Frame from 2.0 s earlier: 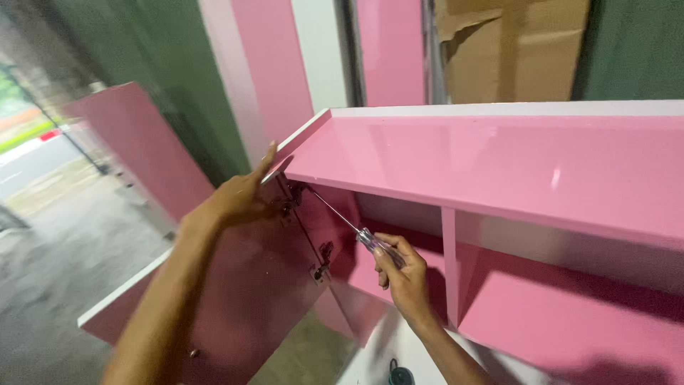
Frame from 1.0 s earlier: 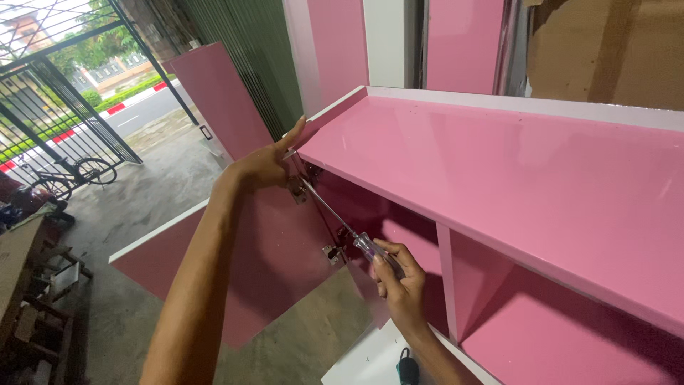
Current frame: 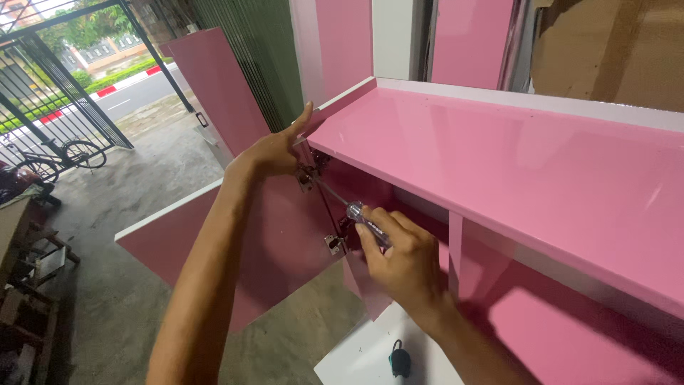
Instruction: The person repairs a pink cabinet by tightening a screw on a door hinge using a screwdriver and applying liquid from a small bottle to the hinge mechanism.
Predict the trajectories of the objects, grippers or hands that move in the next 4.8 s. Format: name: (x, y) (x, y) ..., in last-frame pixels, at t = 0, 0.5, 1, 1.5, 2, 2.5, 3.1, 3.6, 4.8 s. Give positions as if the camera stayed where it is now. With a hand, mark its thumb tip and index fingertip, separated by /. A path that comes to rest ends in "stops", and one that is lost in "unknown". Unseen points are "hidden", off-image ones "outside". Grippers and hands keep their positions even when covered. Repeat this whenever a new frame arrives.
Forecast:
screwdriver with clear purple handle: (352, 209) (352, 201) (353, 203) (353, 201) (351, 204) (350, 209) (370, 262) (404, 252) (412, 265)
left hand: (296, 175)/(315, 106) (299, 179)/(317, 110) (297, 178)/(317, 109) (299, 178)/(317, 112) (297, 174)/(315, 110) (296, 176)/(315, 108) (290, 164)/(308, 99) (300, 158)/(297, 116) (294, 161)/(292, 96)
right hand: (356, 226)/(360, 217) (360, 210)/(370, 206) (366, 212)/(370, 206) (365, 212)/(367, 202) (359, 211)/(365, 209) (356, 217)/(360, 211) (383, 299)/(384, 274) (399, 280)/(409, 259) (410, 275)/(409, 263)

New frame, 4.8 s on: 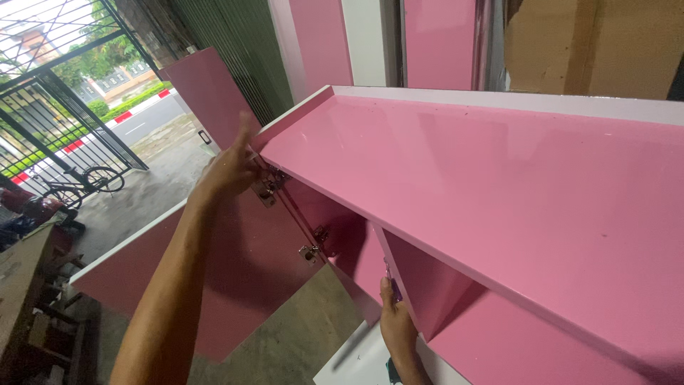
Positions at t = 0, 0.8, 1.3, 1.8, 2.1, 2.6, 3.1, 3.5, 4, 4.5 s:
screwdriver with clear purple handle: (388, 269) (392, 260) (398, 260) (398, 258) (392, 259) (392, 257) (389, 257) (391, 258) (388, 259) (369, 265)
pink cabinet door with white edge: (214, 262) (222, 258) (228, 264) (237, 263) (195, 266) (194, 262) (193, 260) (193, 258) (229, 249) (224, 250)
left hand: (257, 176)/(247, 112) (275, 167)/(258, 144) (258, 169)/(259, 153) (258, 171)/(256, 154) (258, 170)/(253, 153) (261, 171)/(255, 154) (262, 171)/(257, 152) (261, 170)/(258, 154) (263, 177)/(240, 140) (120, 272)/(101, 251)
right hand: (385, 281)/(386, 268) (389, 281)/(383, 297) (395, 277)/(388, 290) (398, 276)/(403, 263) (391, 277)/(398, 262) (389, 276)/(382, 290) (389, 276)/(384, 285) (389, 276)/(382, 290) (387, 275)/(394, 264) (374, 290)/(381, 272)

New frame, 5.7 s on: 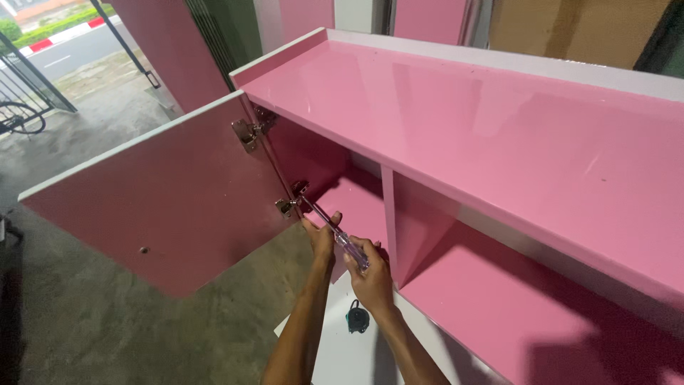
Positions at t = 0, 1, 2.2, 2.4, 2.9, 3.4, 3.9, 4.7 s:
screwdriver with clear purple handle: (338, 233) (347, 222) stops
right hand: (346, 256)/(349, 242) (370, 222)/(378, 227) (368, 226)/(390, 219) (365, 223)/(369, 229) (366, 224)/(381, 219) (371, 224)/(385, 217) (364, 229)/(382, 216) (366, 228)/(371, 225)

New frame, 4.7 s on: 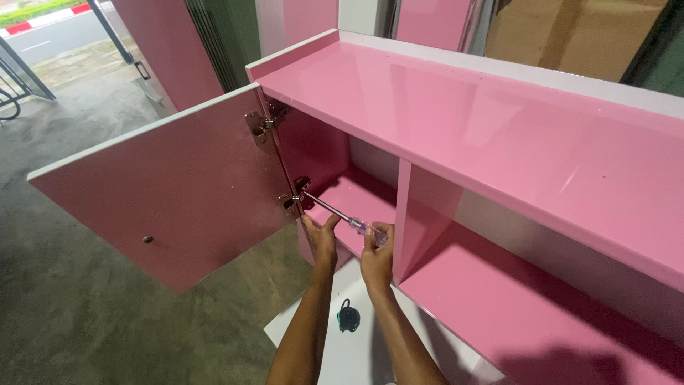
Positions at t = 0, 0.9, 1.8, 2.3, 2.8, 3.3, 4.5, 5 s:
screwdriver with clear purple handle: (351, 221) (350, 223) (379, 344) outside outside (429, 379) (413, 368) (407, 370)
pink cabinet door with white edge: (180, 188) (180, 188) (230, 226) (329, 190) (209, 217) (272, 223) (196, 214) (183, 205)
left hand: (341, 214)/(303, 214) (316, 226)/(297, 224) (207, 300)/(215, 274) (372, 249)/(371, 248) (185, 293)/(180, 306) (273, 292)/(267, 286) (162, 288)/(157, 300) (144, 275)/(133, 289)
right hand: (367, 228)/(372, 225) (370, 223)/(374, 227) (409, 353)/(382, 333) outside/(460, 382) outside outside/(435, 379) outside/(417, 370) outside/(409, 369)

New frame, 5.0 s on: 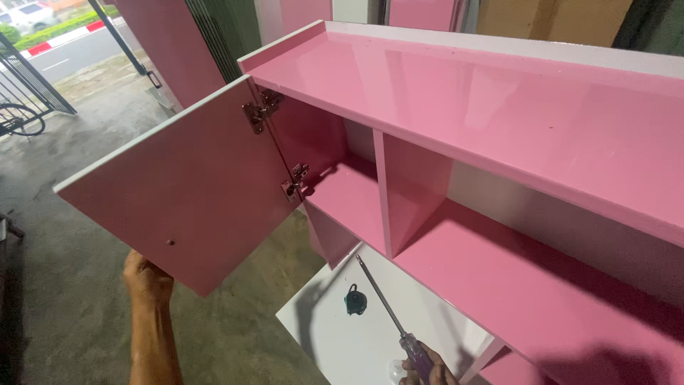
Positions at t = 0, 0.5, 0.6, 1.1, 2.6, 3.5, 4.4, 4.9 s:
screwdriver with clear purple handle: (403, 334) (427, 340) (441, 340) (503, 285) (497, 253) stops
left hand: (157, 251)/(148, 263) (173, 249)/(156, 241) (191, 257)/(148, 274) (210, 259)/(174, 290) (340, 208)/(319, 214) (347, 201)/(324, 178) (346, 193)/(335, 170) (347, 189)/(332, 170)
right hand: (438, 357)/(409, 339) (427, 340)/(421, 363) (454, 346)/(435, 346) (506, 322)/(523, 296) (350, 290)/(353, 260) (345, 196)/(343, 191) unknown

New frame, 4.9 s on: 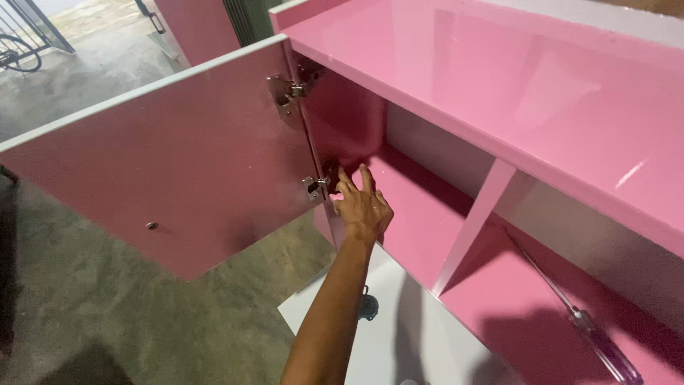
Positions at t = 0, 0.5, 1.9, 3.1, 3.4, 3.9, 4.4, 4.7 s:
small white plastic nozzle bottle: (408, 382) (405, 358) (391, 181) (384, 175) stops
left hand: (378, 194)/(361, 168) (377, 196)/(361, 169) (377, 200)/(362, 187) (377, 198)/(364, 189) (376, 201)/(364, 190) (370, 207)/(366, 190) stops

